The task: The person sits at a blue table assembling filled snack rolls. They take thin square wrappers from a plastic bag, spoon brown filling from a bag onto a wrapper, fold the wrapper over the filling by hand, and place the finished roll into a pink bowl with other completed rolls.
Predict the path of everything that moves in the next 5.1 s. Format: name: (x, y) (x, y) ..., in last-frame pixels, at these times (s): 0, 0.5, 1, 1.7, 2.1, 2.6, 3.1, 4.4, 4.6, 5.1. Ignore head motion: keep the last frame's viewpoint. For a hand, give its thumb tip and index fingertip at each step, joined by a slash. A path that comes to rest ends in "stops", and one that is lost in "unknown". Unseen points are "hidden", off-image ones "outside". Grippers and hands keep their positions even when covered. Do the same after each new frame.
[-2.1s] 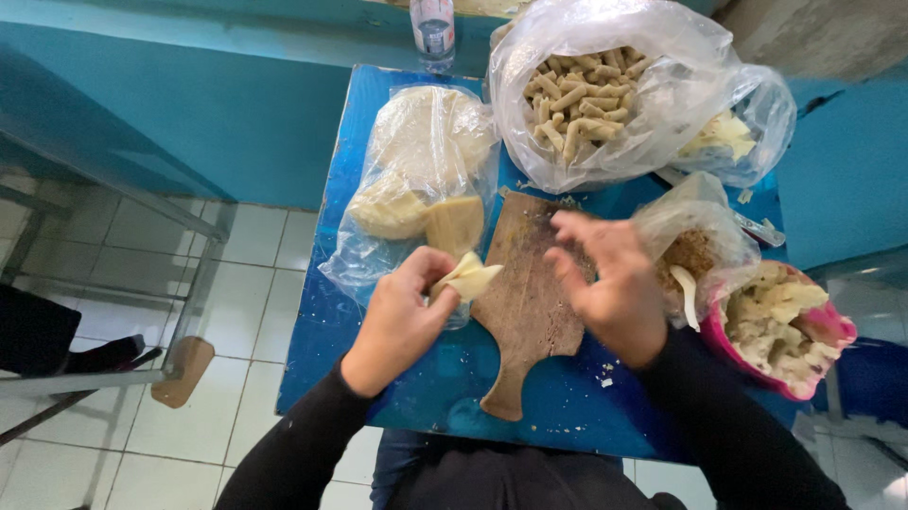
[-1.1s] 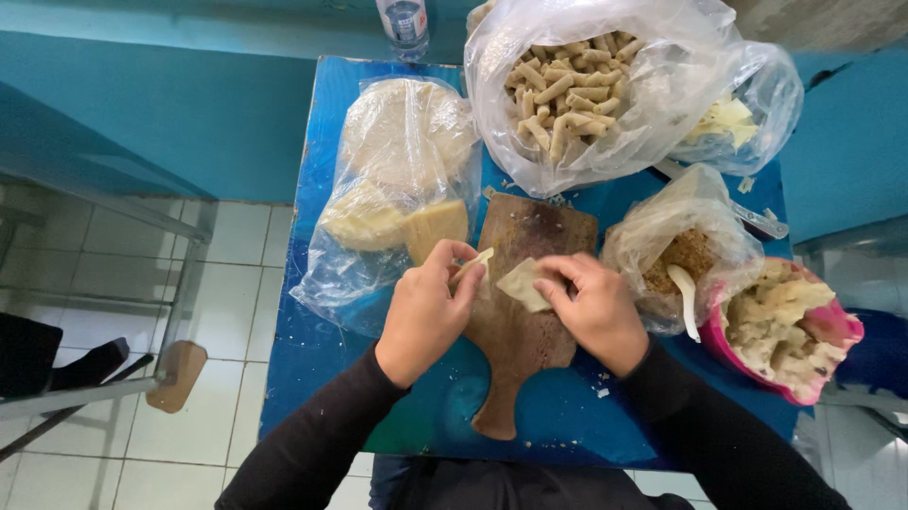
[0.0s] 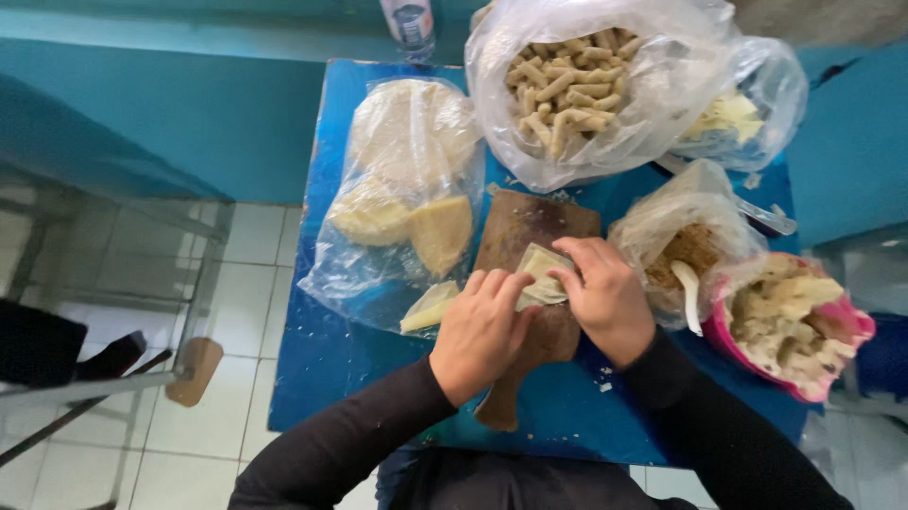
wedge-shaped stack of wrappers: hidden hidden hidden hidden hidden hidden (393, 262) (491, 250) (488, 246) (498, 254)
small bunch of thin wrappers: (542, 275) (539, 279) (546, 295) (539, 290) stops
folded pale wrapper: (428, 307) (447, 301) (544, 301) (541, 291) (548, 298) (548, 298) (548, 298) (548, 298) hidden hidden
clear plastic bag of wrappers: (402, 198) (402, 198) (402, 198) (407, 202) (408, 184) (409, 170) (412, 175) (399, 203) stops
left hand: (533, 311)/(529, 284) (444, 321)/(437, 308) (531, 302)/(521, 280) (410, 305)/(395, 285) (446, 244)/(436, 236) (497, 187)/(471, 178) (473, 178)/(454, 177) (497, 260)/(508, 244) (486, 253)/(498, 238) (496, 267)/(506, 247)
right hand: (554, 271)/(558, 242) (550, 285)/(553, 254) (553, 298)/(557, 292) (533, 296)/(543, 276) (420, 327)/(416, 313) (354, 219)/(352, 181) (403, 257)/(398, 241) (600, 271)/(595, 266) (569, 328)/(552, 308) (565, 346)/(552, 328)

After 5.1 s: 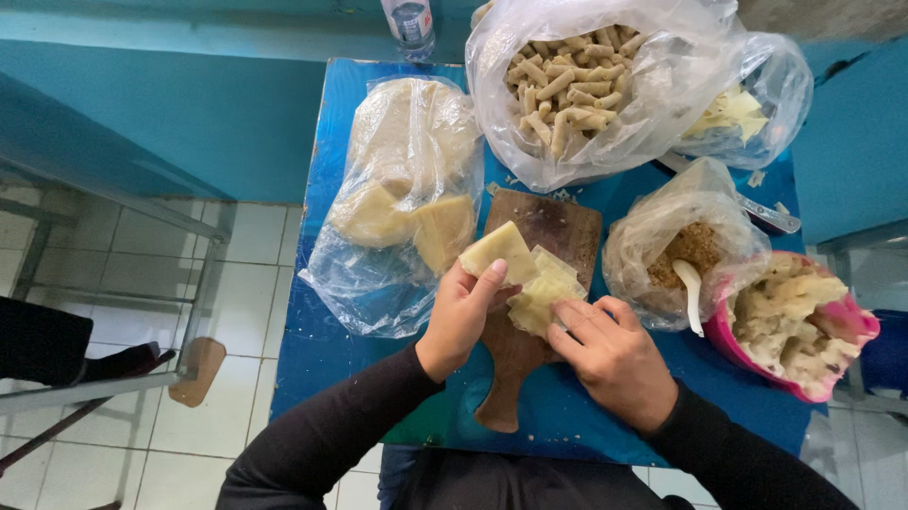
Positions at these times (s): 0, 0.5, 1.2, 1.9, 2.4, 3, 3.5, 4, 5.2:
wedge-shaped stack of wrappers: (499, 254) (507, 263) (543, 289) (542, 289) (542, 293) (543, 300) (444, 249) (403, 290) (404, 293)
thin pale wrapper: hidden hidden hidden hidden hidden (584, 277) (549, 306) (547, 315) (546, 317)
left hand: (498, 266)/(508, 247) (512, 278)/(517, 248) (509, 287)/(557, 304) (534, 316)/(556, 305) (536, 324)/(558, 305) (511, 309)/(545, 292) (422, 252)/(442, 231) (394, 280)/(384, 248) (526, 343)/(510, 335)
right hand: (567, 346)/(554, 327) (548, 351)/(547, 319) (551, 322)/(552, 306) (554, 324)/(551, 312) (556, 330)/(552, 317) (622, 276)/(610, 275) (559, 349)/(558, 333) (538, 383)/(547, 342) (712, 373)/(754, 343)

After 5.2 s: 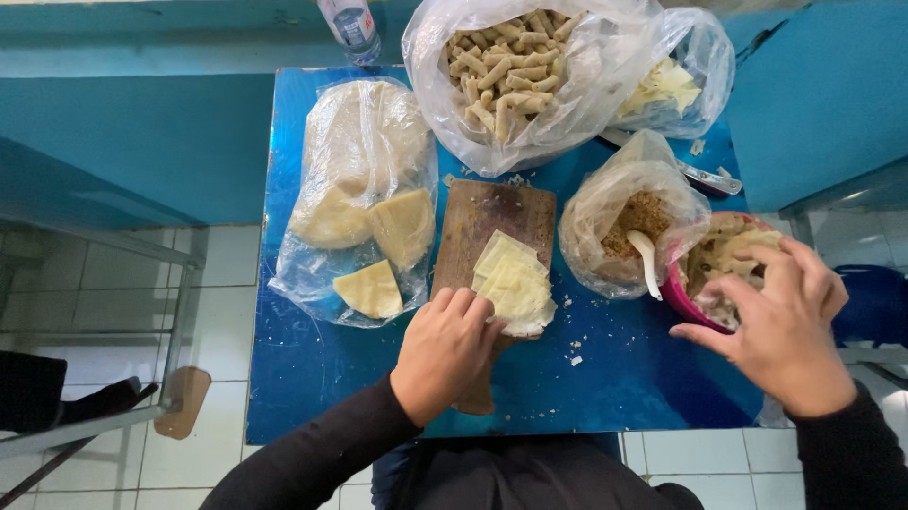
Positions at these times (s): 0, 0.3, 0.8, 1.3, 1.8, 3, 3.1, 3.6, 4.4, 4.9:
left hand: (501, 327)/(485, 322) (504, 317)/(490, 313) (501, 318)/(486, 307) (492, 377)/(490, 314) (493, 314)/(474, 256) (497, 326)/(475, 262) stops
right hand: (682, 337)/(718, 303) (680, 344)/(709, 297) (571, 355)/(575, 306) (566, 319)/(560, 285) (559, 320)/(504, 300) (556, 268)/(492, 254) (557, 247)/(497, 230) (559, 362)/(528, 334) (558, 257)/(498, 241) (558, 258)/(507, 234)

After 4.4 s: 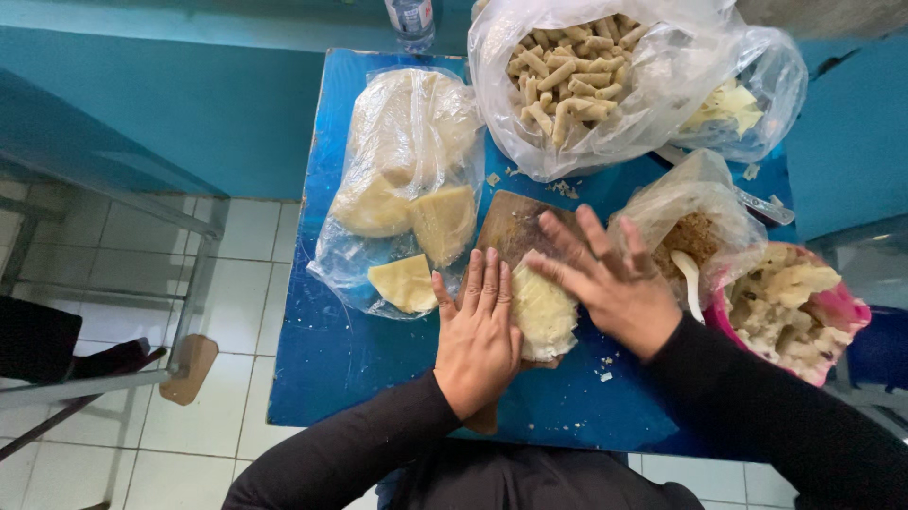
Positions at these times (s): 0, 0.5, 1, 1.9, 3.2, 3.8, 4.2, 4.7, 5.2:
white plastic spoon: (691, 279) (691, 279) (691, 279) (691, 279) (691, 279) (691, 279) (691, 279) (712, 247) (718, 256)
left hand: (517, 329)/(500, 263) (517, 328)/(499, 265) (518, 332)/(511, 269) (516, 331)/(508, 269) (522, 387)/(506, 304) unknown
right hand: (588, 270)/(529, 246) (589, 270)/(539, 240) (583, 264)/(535, 230) (610, 329)/(568, 297) (598, 375)/(544, 330) (597, 380)/(573, 336) (671, 345)/(687, 301) (731, 247)/(727, 241) (780, 252)/(757, 250)

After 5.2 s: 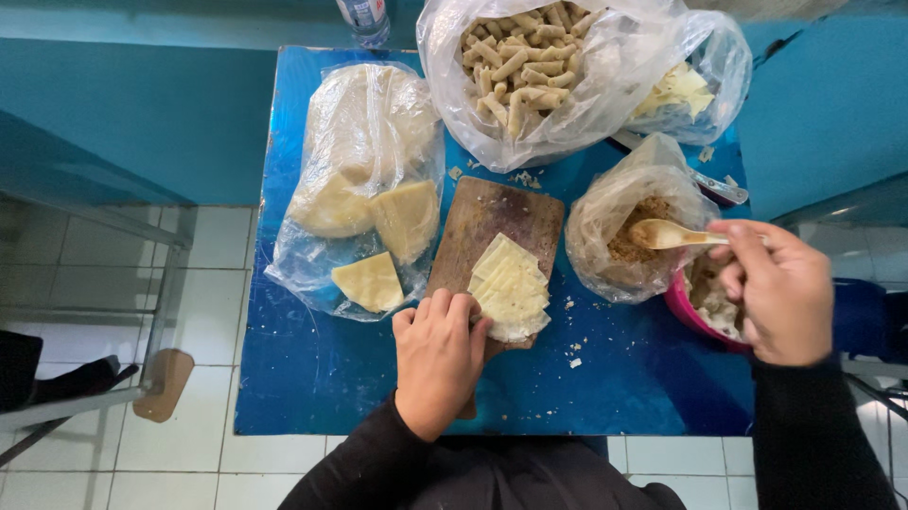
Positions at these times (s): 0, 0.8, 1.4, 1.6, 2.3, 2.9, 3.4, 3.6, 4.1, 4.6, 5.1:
white plastic spoon: (681, 237) (538, 306) (541, 312) (667, 255) stops
left hand: (488, 321)/(476, 313) (490, 316)/(487, 297) (490, 317)/(488, 286) (497, 316)/(500, 284) (509, 324)/(519, 291) (513, 323)/(518, 293) (512, 324)/(521, 296) (510, 334)/(522, 314) (508, 339)/(517, 321) (505, 334)/(518, 318) (509, 322)/(506, 316)
right hand: (738, 230)/(718, 229) (577, 337)/(570, 320) (596, 347)/(569, 328) (683, 290)/(680, 273) (546, 324)/(557, 303) (550, 317)/(563, 293) (546, 327)/(552, 294) (546, 325)/(543, 292) (545, 328)/(550, 297) (544, 340)/(533, 316) (532, 321)/(536, 313)

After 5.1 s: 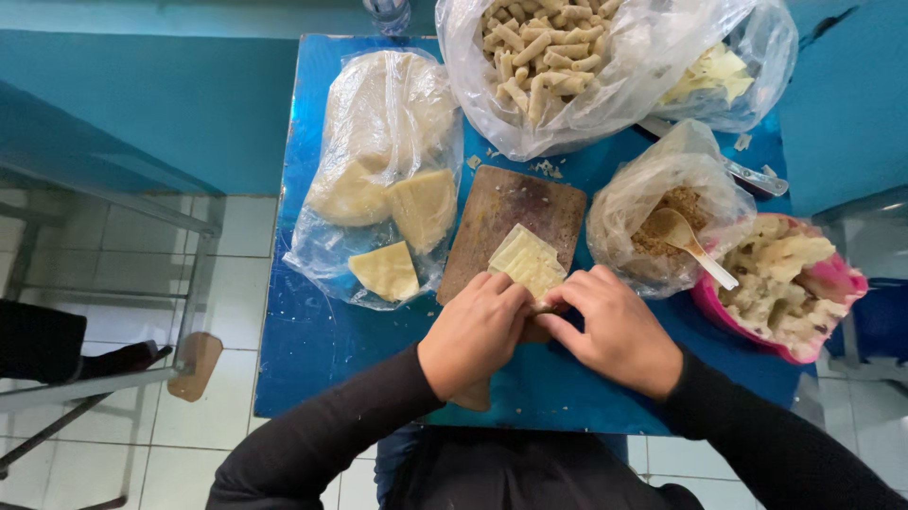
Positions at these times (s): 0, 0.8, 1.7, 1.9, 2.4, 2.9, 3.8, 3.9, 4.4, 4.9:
white plastic spoon: (691, 245) (691, 245) (691, 245) (691, 245) (691, 245) (691, 245) (688, 226) (686, 226) (703, 233) (597, 277)
thin pale wrapper: (532, 278) (531, 271) (533, 268) (532, 266) (530, 264) (550, 266) hidden hidden hidden hidden
left hand: (526, 315)/(523, 309) (522, 313)/(523, 302) (510, 296)/(522, 288) (511, 300)/(518, 287) (515, 291)/(516, 267) (530, 287)/(547, 257) (515, 245)/(507, 230) (517, 281)/(500, 266) (509, 303)/(492, 287) (512, 297)/(497, 289)
right hand: (550, 315)/(554, 307) (551, 315)/(546, 299) (551, 290)/(545, 281) (547, 293)/(543, 285) (550, 293)/(535, 266) (566, 274)/(555, 265) (699, 233)/(697, 218) (709, 226)/(701, 216) (746, 232)/(728, 228) (646, 267)/(625, 263)

